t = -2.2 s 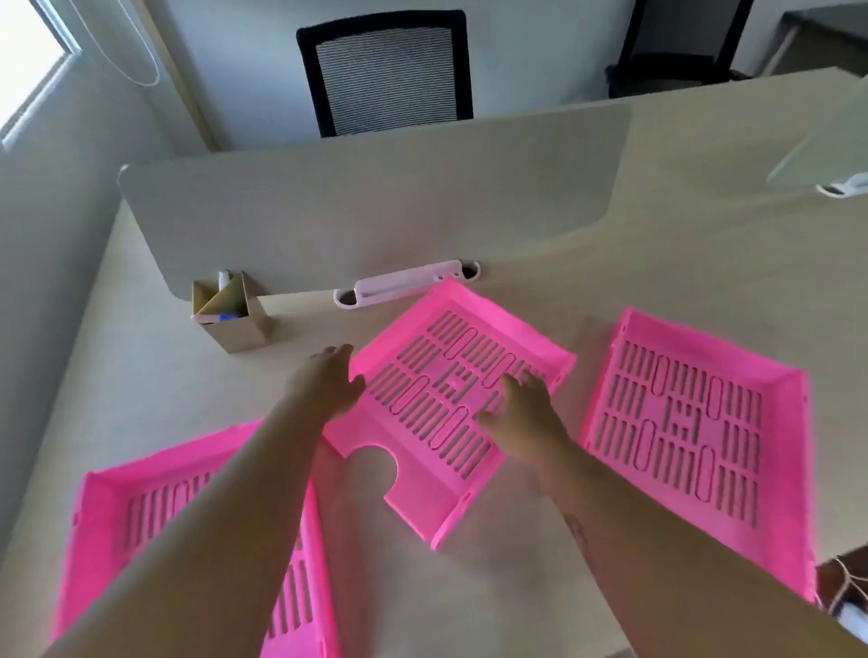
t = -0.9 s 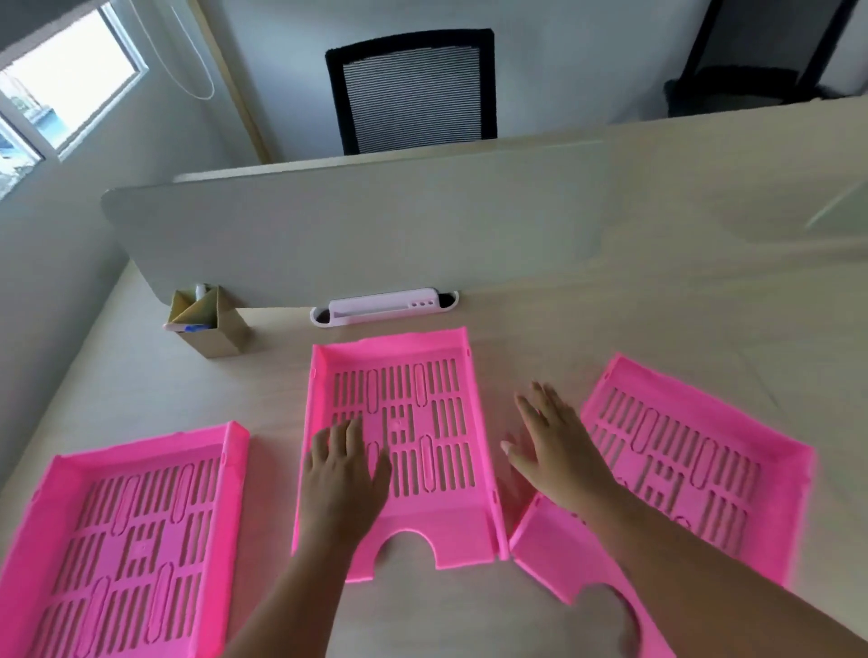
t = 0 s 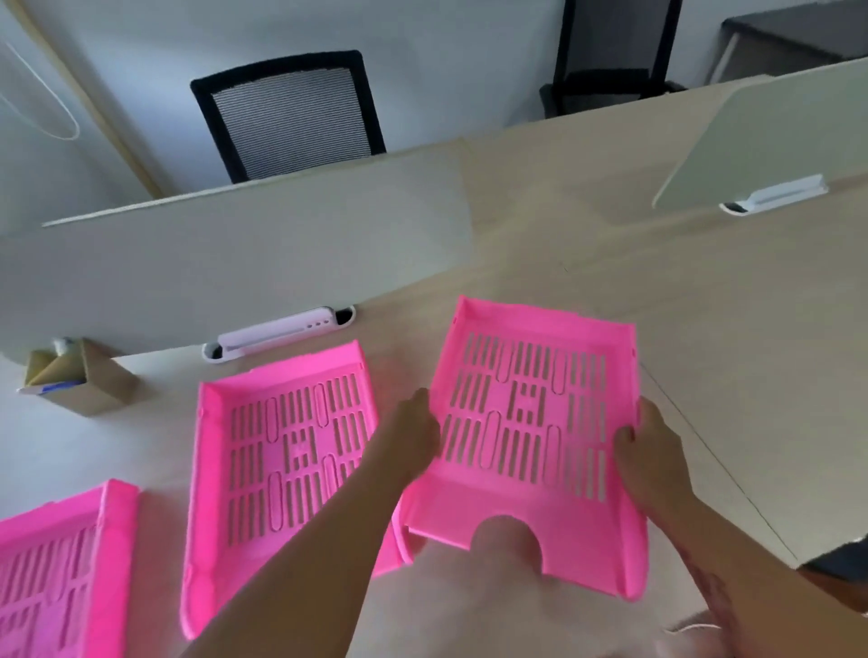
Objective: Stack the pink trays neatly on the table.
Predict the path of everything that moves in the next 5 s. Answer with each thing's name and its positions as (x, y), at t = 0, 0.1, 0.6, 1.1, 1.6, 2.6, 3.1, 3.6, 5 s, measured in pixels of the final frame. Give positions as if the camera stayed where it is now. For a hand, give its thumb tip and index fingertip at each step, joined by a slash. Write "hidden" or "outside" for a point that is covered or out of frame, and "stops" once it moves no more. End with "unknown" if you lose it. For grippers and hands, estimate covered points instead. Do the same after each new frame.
pink plastic letter tray: (526, 427) (480, 416) (288, 452) (289, 450) (290, 447) (290, 447) (290, 447) (290, 447) (286, 457)
pink plastic letter tray: (41, 610) (41, 610) (41, 610) (41, 610) (41, 610) (29, 636) (79, 464) (276, 418) (284, 427)
left hand: (426, 413)/(427, 412) (376, 411)/(378, 412) (159, 516)/(151, 505) (164, 501)/(163, 490) (116, 514)/(115, 507) outside outside (78, 554)/(99, 570) (174, 601)/(171, 567)
right hand: (629, 430)/(623, 424) (579, 408)/(572, 400) (369, 407)/(369, 375) (367, 410)/(375, 382) (304, 414)/(319, 369) (83, 596)/(98, 527) (140, 423)/(159, 370) (346, 384)/(340, 349) (371, 487)/(365, 466)

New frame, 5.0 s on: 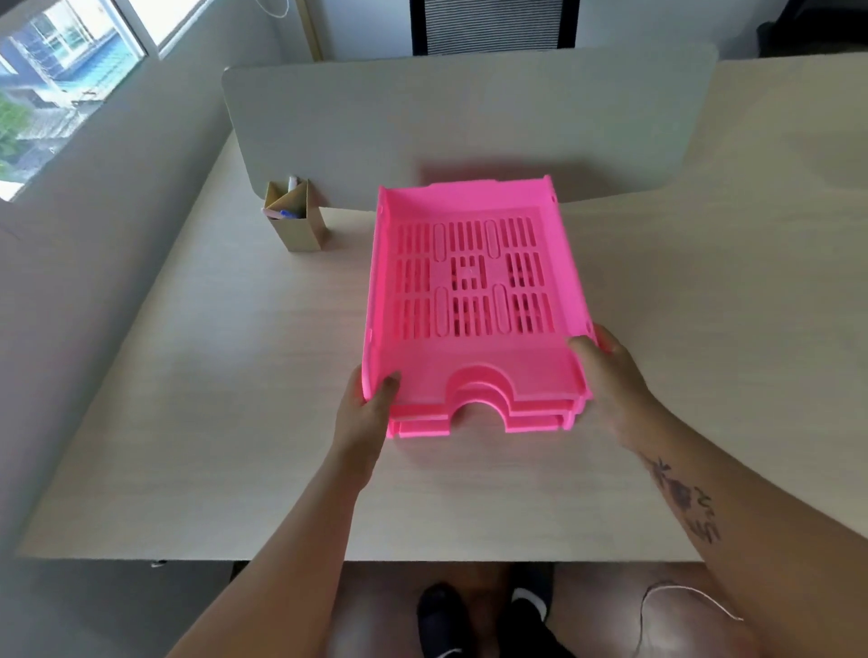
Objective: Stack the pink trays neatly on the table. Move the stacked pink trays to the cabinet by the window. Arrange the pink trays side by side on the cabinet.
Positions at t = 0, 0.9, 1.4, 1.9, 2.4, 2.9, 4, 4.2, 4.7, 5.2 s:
pink plastic letter tray: (472, 332) (473, 339) (361, 335) outside hidden outside outside stops
pink plastic letter tray: (472, 312) (471, 304) (342, 296) outside hidden hidden hidden hidden hidden hidden
pink plastic letter tray: (471, 288) (467, 267) (322, 249) outside hidden hidden hidden hidden hidden hidden
left hand: (402, 377)/(388, 360) (367, 332)/(384, 336) (227, 401)/(245, 384) unknown
right hand: (570, 342)/(559, 328) (567, 325)/(551, 330) (477, 255)/(457, 266) outside unknown

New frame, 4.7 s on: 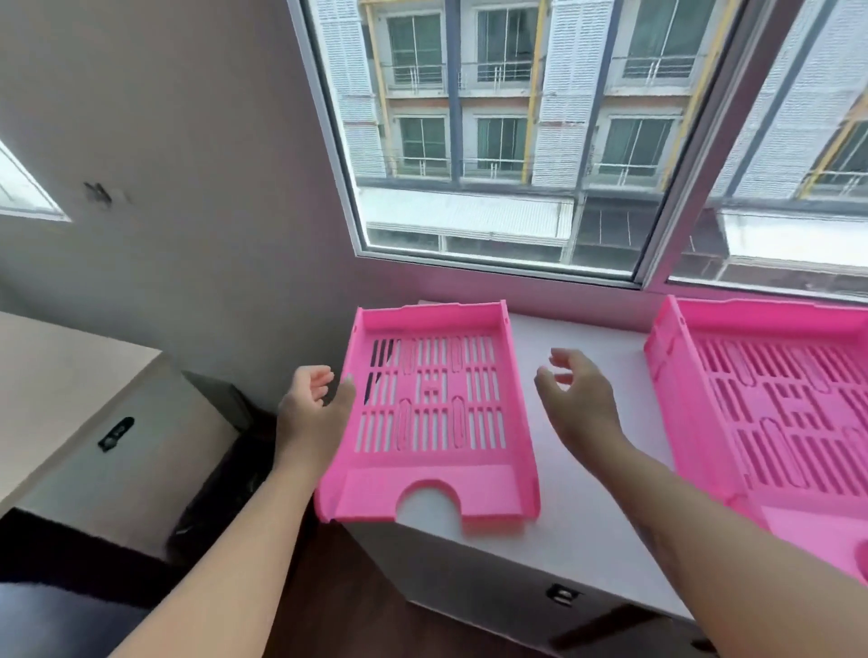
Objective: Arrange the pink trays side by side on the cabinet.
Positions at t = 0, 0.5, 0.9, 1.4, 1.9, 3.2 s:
pink plastic letter tray: (797, 418) (797, 418) (853, 441) outside (628, 400) (631, 406)
left hand: (350, 378)/(334, 372) (714, 405)/(669, 378) (780, 426)/(789, 433) (790, 397)/(801, 414) (552, 385)/(551, 398) (572, 376)/(546, 361)
right hand: (543, 370)/(550, 353) outside outside outside (801, 453)/(790, 425) (758, 452)/(782, 412)

